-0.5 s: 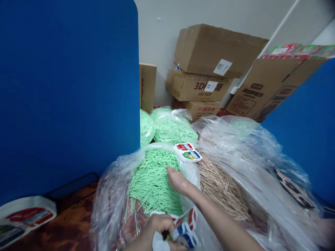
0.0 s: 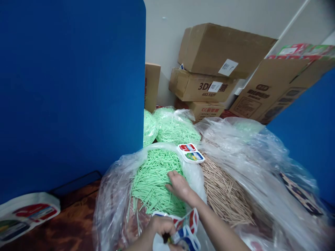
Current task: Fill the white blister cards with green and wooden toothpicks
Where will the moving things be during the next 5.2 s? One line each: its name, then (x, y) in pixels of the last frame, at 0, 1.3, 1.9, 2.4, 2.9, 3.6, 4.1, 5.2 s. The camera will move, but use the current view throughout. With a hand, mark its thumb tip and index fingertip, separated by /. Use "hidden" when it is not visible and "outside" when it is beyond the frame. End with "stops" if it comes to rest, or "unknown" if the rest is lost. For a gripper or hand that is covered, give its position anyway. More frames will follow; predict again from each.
white soda-print pouch card: (185, 231) (190, 235) (188, 232) (187, 225) (178, 210) (170, 194) (173, 184) (171, 188)
bunch of green sticks: hidden hidden hidden (180, 178) (184, 172) (191, 165) (202, 168) hidden
left hand: outside/(174, 248) outside/(173, 246) outside/(168, 238) (188, 246)/(166, 232) (174, 229)/(159, 222) (169, 206)/(159, 213) (175, 195)/(166, 202) (168, 189)/(169, 193)
right hand: (167, 185)/(168, 179) (172, 188)/(176, 180) (181, 193)/(179, 186) (182, 178)/(177, 170) (183, 164)/(179, 162) (192, 157)/(188, 156) (201, 167)/(196, 165) (181, 170)/(178, 168)

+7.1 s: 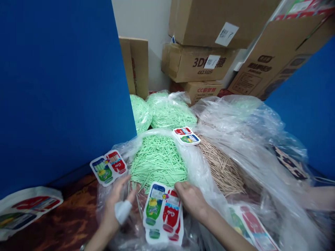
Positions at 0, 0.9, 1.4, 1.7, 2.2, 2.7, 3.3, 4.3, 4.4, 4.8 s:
white soda-print pouch card: (163, 208) (175, 193) (176, 195) (176, 193) (201, 183) (221, 176) (224, 175) (225, 172) (224, 171) (208, 173)
bunch of wooden-colored sticks: hidden hidden hidden (214, 170) (241, 161) (271, 157) (273, 165) (239, 167) (238, 166) hidden
left hand: (132, 188)/(128, 176) (184, 205)/(179, 205) (182, 200)/(181, 198) (183, 201)/(178, 203) (210, 187)/(205, 187) (224, 181)/(218, 185) (226, 181)/(223, 184) (226, 174)/(222, 179) (226, 173)/(221, 177) (214, 179)/(208, 179)
right hand: (180, 189)/(178, 193) (185, 195)/(179, 195) (214, 176)/(211, 175) (219, 174)/(215, 174) (243, 159)/(230, 162) (264, 161)/(243, 158) (265, 166)/(247, 161) (247, 167)/(234, 156) (248, 166)/(236, 153) (225, 182)/(222, 183)

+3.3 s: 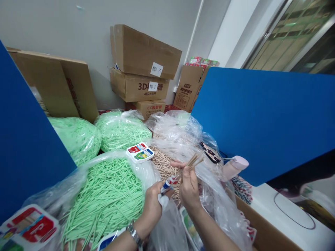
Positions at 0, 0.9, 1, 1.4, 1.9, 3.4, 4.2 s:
white soda-print pouch card: (169, 185) (168, 182) (167, 181) (156, 189) (154, 193) (145, 203) (138, 205)
bunch of wooden-colored sticks: (191, 165) (175, 174) (175, 173) hidden hidden hidden hidden
left hand: (171, 190)/(170, 194) (170, 183)/(168, 189) (170, 183)/(167, 189) (161, 193)/(158, 195) (160, 198)/(158, 197) (146, 200)/(141, 200) (141, 209)/(139, 201)
right hand: (186, 167)/(178, 166) (179, 172)/(172, 165) (180, 171)/(174, 162) (178, 188)/(176, 191) unknown

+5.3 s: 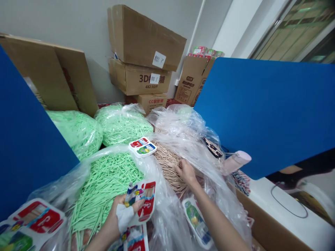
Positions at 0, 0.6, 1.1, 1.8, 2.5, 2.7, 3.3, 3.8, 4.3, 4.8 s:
white soda-print pouch card: (141, 201) (138, 205) (143, 208) (144, 209) (139, 207) (134, 205) (115, 243) (122, 240) (120, 239) (122, 223)
single wooden-colored stick: hidden hidden (177, 164) (160, 180) hidden hidden hidden hidden hidden hidden
left hand: (147, 202)/(144, 205) (144, 205)/(143, 199) (145, 210)/(143, 207) (148, 216)/(140, 216) (143, 210)/(141, 205) (140, 207)/(138, 201) (122, 249)/outside outside outside (118, 246)/outside
right hand: (177, 166)/(178, 164) (179, 164)/(178, 162) (178, 165)/(177, 163) (165, 175)/(166, 163) (151, 188)/(147, 184) (147, 194)/(140, 185) outside/(125, 238) (116, 198)/(112, 198) (117, 190)/(116, 193) (117, 177)/(118, 181)

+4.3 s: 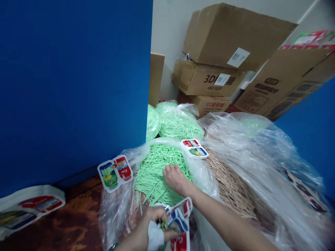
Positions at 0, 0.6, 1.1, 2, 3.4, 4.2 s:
white soda-print pouch card: (178, 216) (177, 204) (174, 189) (174, 170) (121, 176) (121, 173)
white soda-print pouch card: (178, 243) (178, 243) (178, 243) (178, 243) (178, 243) (179, 219)
bunch of green sticks: hidden (175, 159) (194, 150) (182, 166) hidden hidden
left hand: (175, 232)/(160, 228) (173, 220)/(161, 217) (172, 203)/(160, 205) (174, 182)/(173, 188) (119, 174)/(115, 170) (165, 225)/(161, 197)
right hand: (168, 175)/(166, 176) (174, 163)/(173, 168) (194, 149)/(187, 150) (182, 173)/(177, 161) (183, 216)/(184, 204) (187, 200)/(189, 208)

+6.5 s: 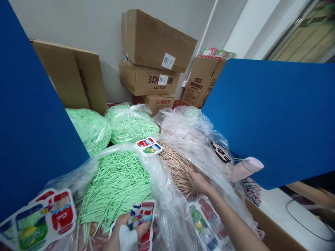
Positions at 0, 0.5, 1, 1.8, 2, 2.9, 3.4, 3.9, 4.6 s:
white soda-print pouch card: (141, 220) (158, 204) (167, 197) (167, 189) (168, 190) (165, 188) (164, 188) (157, 194) (144, 201)
bunch of wooden-colored sticks: (188, 178) (192, 173) (192, 174) (197, 158) (205, 158) (192, 171) (172, 181) hidden hidden
left hand: (150, 223)/(145, 227) (167, 204)/(161, 208) (178, 202)/(171, 201) (179, 193)/(173, 194) (179, 195)/(172, 195) unknown
right hand: (189, 173)/(186, 171) (193, 163)/(188, 164) (193, 163)/(191, 165) (197, 160)/(193, 157) (206, 154)/(199, 156) (190, 174)/(181, 174) (180, 182)/(174, 166) (170, 181)/(163, 168) (149, 198)/(152, 195)

